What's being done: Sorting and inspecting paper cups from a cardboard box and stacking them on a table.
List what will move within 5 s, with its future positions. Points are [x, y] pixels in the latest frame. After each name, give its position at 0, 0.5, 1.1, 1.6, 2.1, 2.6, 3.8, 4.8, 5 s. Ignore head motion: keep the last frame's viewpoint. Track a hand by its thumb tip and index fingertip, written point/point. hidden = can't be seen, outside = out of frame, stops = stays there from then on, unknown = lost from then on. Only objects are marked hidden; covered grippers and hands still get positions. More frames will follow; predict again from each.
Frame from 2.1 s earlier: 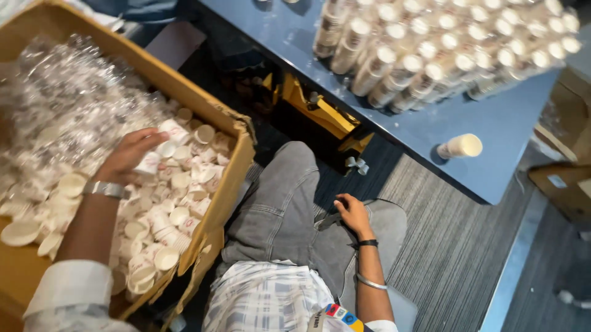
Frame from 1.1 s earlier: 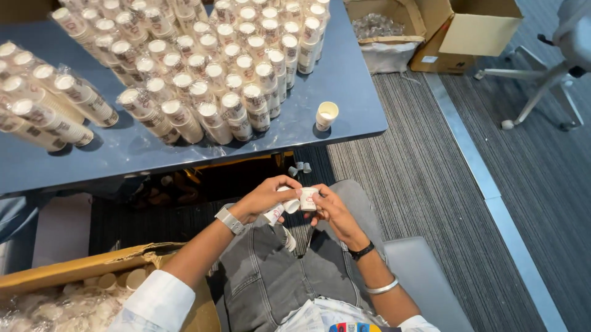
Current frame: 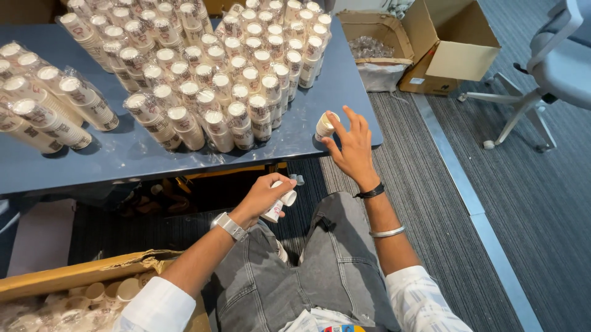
white printed paper cup: [287, 196] [288, 188] [293, 187] [337, 124] [325, 126] [328, 126] hidden hidden hidden
white printed paper cup: hidden hidden [285, 183] [286, 186] [286, 189] [287, 183] [326, 125] stops
white printed paper cup: [272, 211] [276, 207] [271, 210] [268, 211] [267, 213] [269, 204] [264, 200] [281, 169] [303, 141]
left hand: [294, 182]/[292, 188] [285, 168]/[289, 175] [296, 193]/[280, 159] [296, 193]/[283, 165] [295, 192]/[283, 166] [290, 178]/[285, 165] [273, 164]/[278, 169] stops
right hand: [322, 140]/[328, 113] [293, 193]/[292, 178] [298, 203]/[294, 187] [342, 132]/[342, 128] [318, 141]/[328, 111] [296, 183]/[292, 176] [316, 143]/[324, 114] [285, 183]/[285, 172] [308, 154]/[309, 149]

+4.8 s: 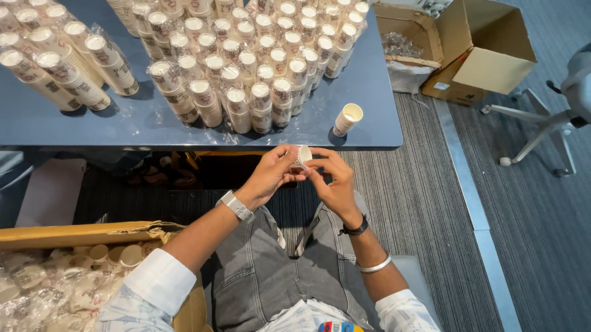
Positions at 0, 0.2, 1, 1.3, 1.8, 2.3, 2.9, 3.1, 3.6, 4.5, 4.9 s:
white printed paper cup: [301, 157] [328, 131] [351, 116] stops
bunch of white paper cups: hidden hidden hidden hidden hidden hidden [142, 286] [134, 284] [118, 264] [300, 169] [302, 170]
left hand: [293, 149]/[301, 153] [295, 147]/[301, 152] [290, 145]/[299, 155] [266, 138]/[279, 144] [132, 278]/[122, 268] [162, 316]/[144, 264] [146, 291]/[140, 290] [129, 292]/[129, 294] [103, 271]/[130, 243] [301, 161]/[309, 161] [305, 164]/[311, 164]
right hand: [305, 170]/[307, 159] [333, 144]/[334, 139] [336, 136]/[350, 102] [341, 134]/[353, 118] [284, 213]/[284, 209] [285, 212]/[285, 208] [287, 211]/[288, 208] [289, 210]/[289, 207] [286, 209]/[282, 203] [324, 187]/[333, 169] [327, 177]/[332, 155]

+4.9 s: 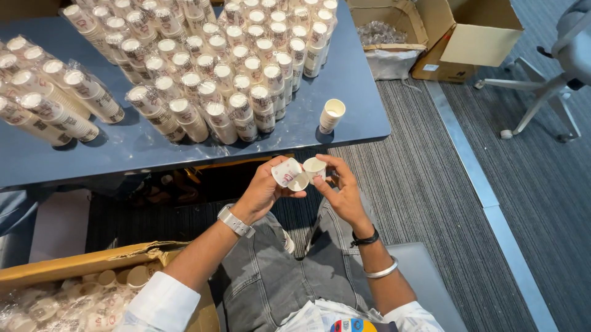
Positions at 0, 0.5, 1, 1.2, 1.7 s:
white printed paper cup: [314, 169] [341, 104] [333, 107] [327, 112] [327, 112]
right hand: [315, 179]/[318, 156] [343, 115]/[345, 109] [336, 120]/[334, 108] [323, 126]/[326, 96] [292, 184]/[287, 146]

